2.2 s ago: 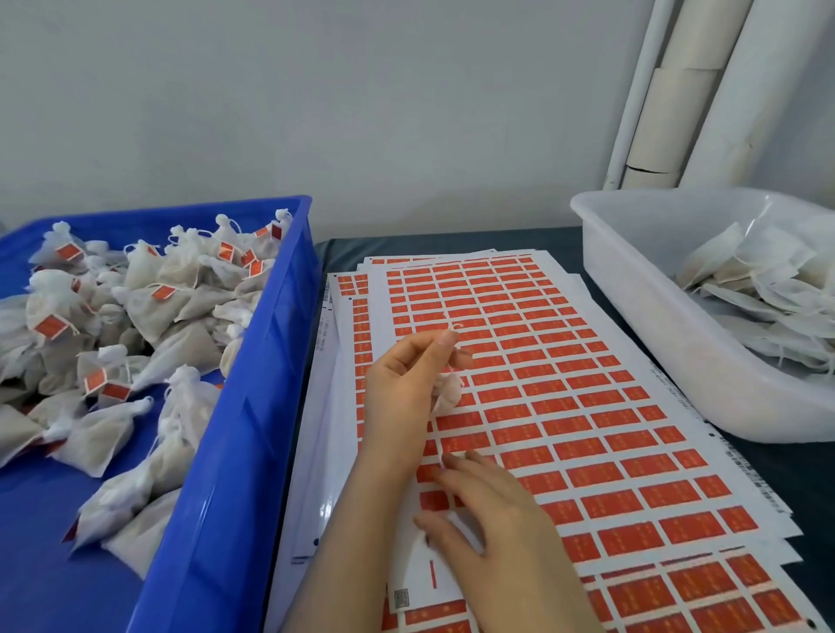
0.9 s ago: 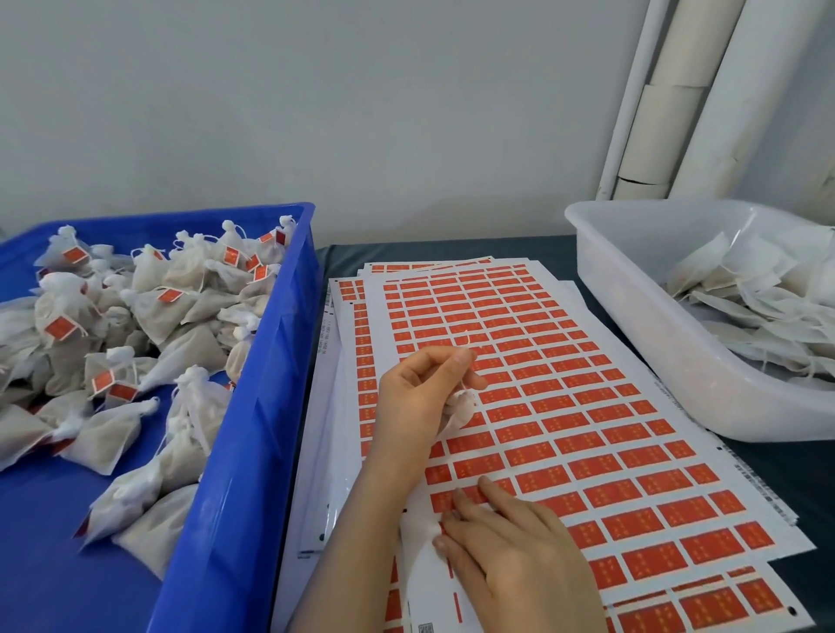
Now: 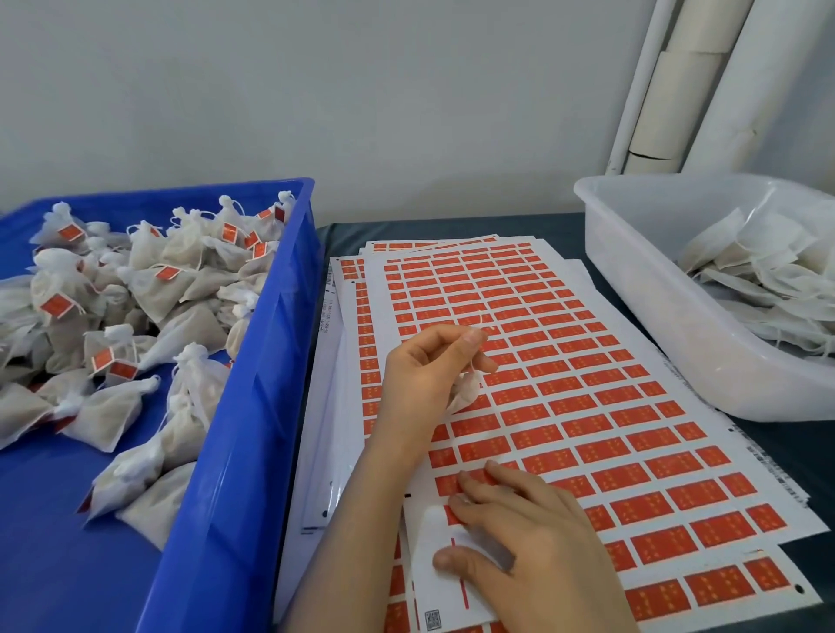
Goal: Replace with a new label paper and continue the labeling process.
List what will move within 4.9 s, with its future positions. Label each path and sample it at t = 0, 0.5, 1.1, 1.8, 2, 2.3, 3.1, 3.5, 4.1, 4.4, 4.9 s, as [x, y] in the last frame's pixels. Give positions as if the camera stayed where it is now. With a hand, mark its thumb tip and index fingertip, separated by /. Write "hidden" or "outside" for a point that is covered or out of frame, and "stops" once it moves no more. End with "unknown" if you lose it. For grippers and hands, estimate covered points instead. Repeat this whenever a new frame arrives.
small red label sticker: [475, 577] [475, 577] [475, 577] [475, 577] [475, 577] [475, 577] [475, 577] [475, 577] [481, 571] [479, 581] [520, 556]
right hand: [411, 543]/[407, 479] [434, 581]/[444, 547] [427, 566]/[447, 543] [443, 615]/[466, 567] [461, 601]/[464, 564] [466, 582]/[466, 566] [471, 568]/[462, 576] [462, 600]/[462, 586] [461, 574]/[455, 575] [459, 574]/[462, 584] [498, 514]/[506, 527]

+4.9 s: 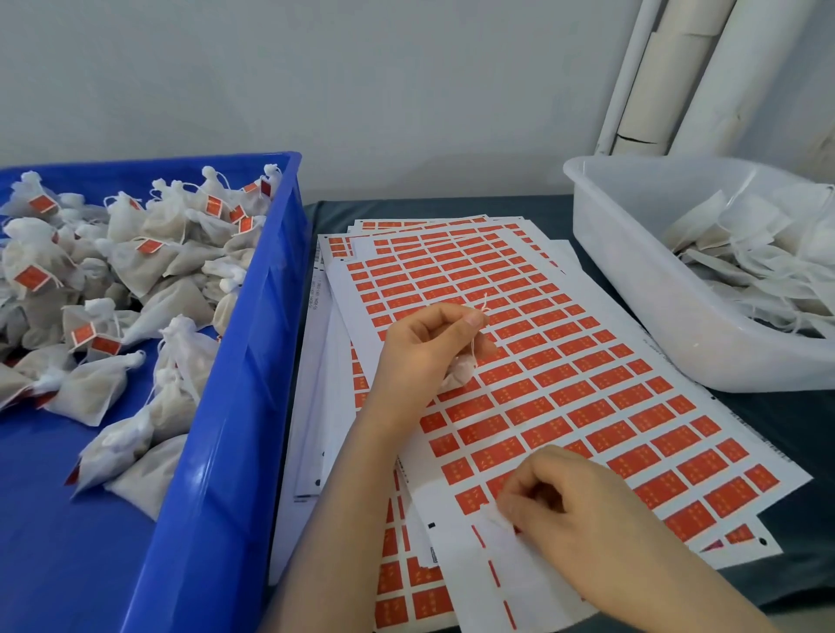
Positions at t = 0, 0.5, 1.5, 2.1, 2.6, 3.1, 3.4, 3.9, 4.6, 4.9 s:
small red label sticker: [509, 517] [554, 352] [499, 291] [517, 237] [539, 236] [532, 266] [481, 304] [481, 307] [486, 300] [479, 316]
left hand: [476, 310]/[489, 317] [470, 297]/[483, 300] [462, 294]/[485, 309] [474, 298]/[491, 315] [499, 315]/[508, 321] [481, 300]/[488, 303] [467, 305]/[478, 302] [472, 304]/[485, 301] [492, 305]/[497, 293] [467, 300]/[483, 300]
right hand: [488, 480]/[496, 491] [575, 348]/[555, 363] [504, 275]/[489, 275] [491, 280]/[509, 231] [501, 286]/[532, 228] [533, 273]/[509, 271] [485, 298]/[483, 253] [481, 303]/[487, 265] [486, 298]/[487, 282] [511, 279]/[489, 275]

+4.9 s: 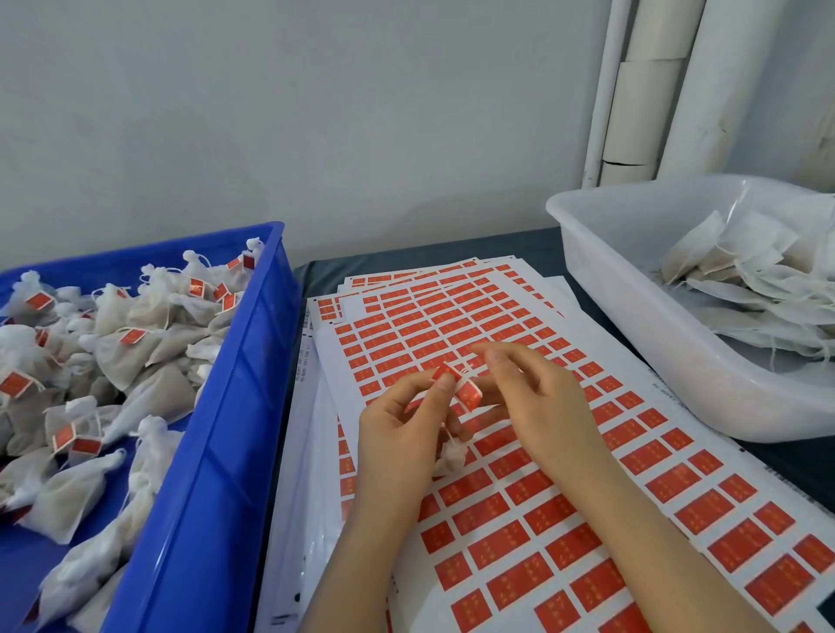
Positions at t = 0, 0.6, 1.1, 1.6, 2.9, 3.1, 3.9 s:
white drawstring tea bag: [451, 456] [447, 456] hidden hidden [435, 449] [436, 451] [443, 448]
small red label sticker: [459, 388] [464, 393] [468, 390] [467, 384] [451, 377] [452, 378] [440, 390]
left hand: [446, 369]/[463, 369] [459, 375]/[449, 358] [479, 396]/[478, 375] [463, 389]/[475, 373] [434, 375]/[439, 370] [437, 374]/[446, 376] [436, 383]/[441, 391]
right hand: [488, 346]/[467, 339] [467, 367]/[472, 381] [470, 366]/[470, 379] [466, 377]/[470, 384] [457, 372]/[463, 384] [453, 374]/[464, 388] [444, 383]/[450, 385]

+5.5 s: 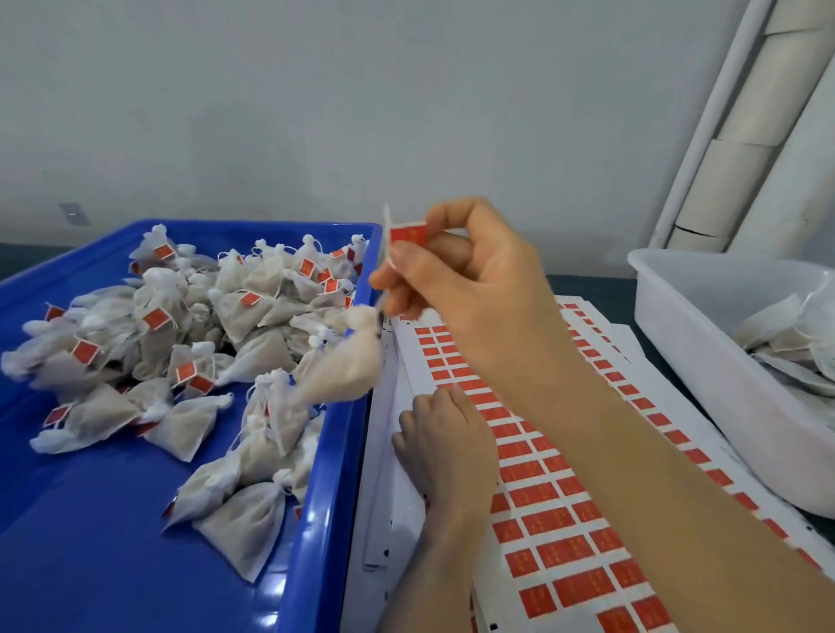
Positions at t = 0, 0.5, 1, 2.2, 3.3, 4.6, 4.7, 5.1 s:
white drawstring tea bag: [342, 365] [300, 403] [282, 408] hidden hidden hidden hidden hidden
white drawstring tea bag: hidden hidden hidden hidden [614, 374] [547, 392] [550, 396] [553, 401]
small red label sticker: [408, 235] [321, 304] [317, 385] hidden hidden hidden hidden hidden
right hand: [397, 243]/[409, 235] [312, 298]/[311, 307] [480, 303]/[467, 287] [760, 401]/[723, 392] [642, 305]/[609, 309] [588, 358]/[582, 346] [576, 362]/[568, 354] [576, 361]/[567, 357]

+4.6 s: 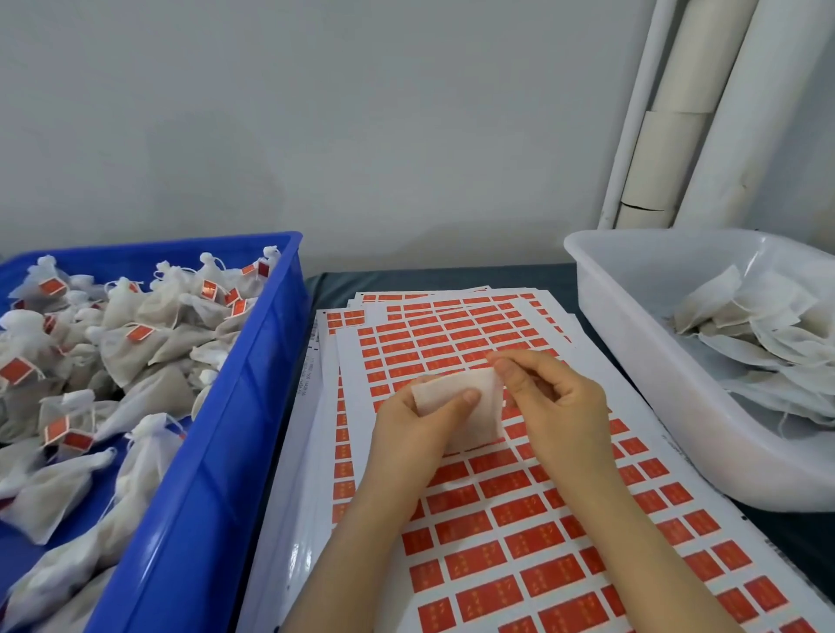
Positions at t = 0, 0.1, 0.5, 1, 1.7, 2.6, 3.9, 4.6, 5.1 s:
white drawstring tea bag: [462, 409] [462, 416] [462, 423] [465, 423] [442, 417] [441, 401] [444, 410] [433, 395] [435, 398]
left hand: [473, 381]/[454, 380] [485, 378]/[474, 361] [485, 383]/[479, 361] [490, 387]/[479, 395] [462, 388]/[450, 369] [431, 358]/[454, 403] [446, 403]/[443, 393] [418, 387]/[424, 400] [435, 377]/[437, 388]
right hand: [499, 367]/[492, 355] [485, 374]/[475, 366] [484, 373]/[476, 369] [540, 347]/[531, 359] [457, 400]/[455, 401] [442, 403]/[450, 409] [453, 426]/[454, 439] [446, 423]/[447, 422] [445, 420]/[443, 416]

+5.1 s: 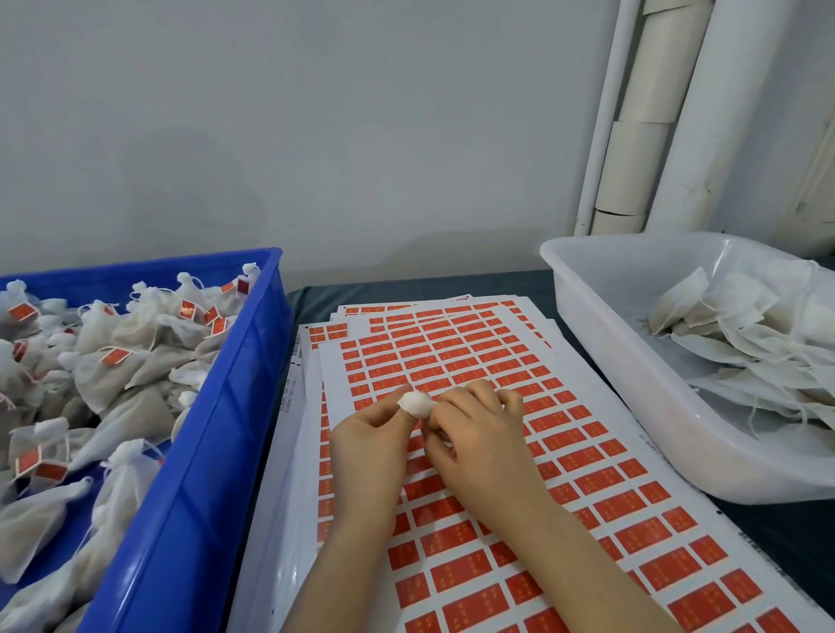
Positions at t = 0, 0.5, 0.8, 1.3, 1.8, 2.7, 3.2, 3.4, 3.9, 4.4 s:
white drawstring tea bag: [417, 410] [418, 409] [425, 411] [441, 431] [451, 441] [426, 439] [434, 456] [436, 460] [430, 457] [444, 457]
left hand: [417, 389]/[418, 400] [416, 387]/[431, 399] [414, 385]/[433, 394] [438, 399]/[457, 403] [456, 412]/[470, 405] [419, 385]/[428, 386] [433, 388]/[440, 381] [436, 391]/[441, 392] [437, 388]/[447, 383] [433, 384]/[470, 403]
right hand: [428, 431]/[426, 427] [422, 421]/[420, 426] [434, 407]/[434, 395] [453, 394]/[446, 392] [449, 399]/[443, 397] [439, 402]/[436, 413] [439, 391]/[431, 394] [435, 399]/[427, 417] [442, 398]/[429, 412] [470, 388]/[454, 397]

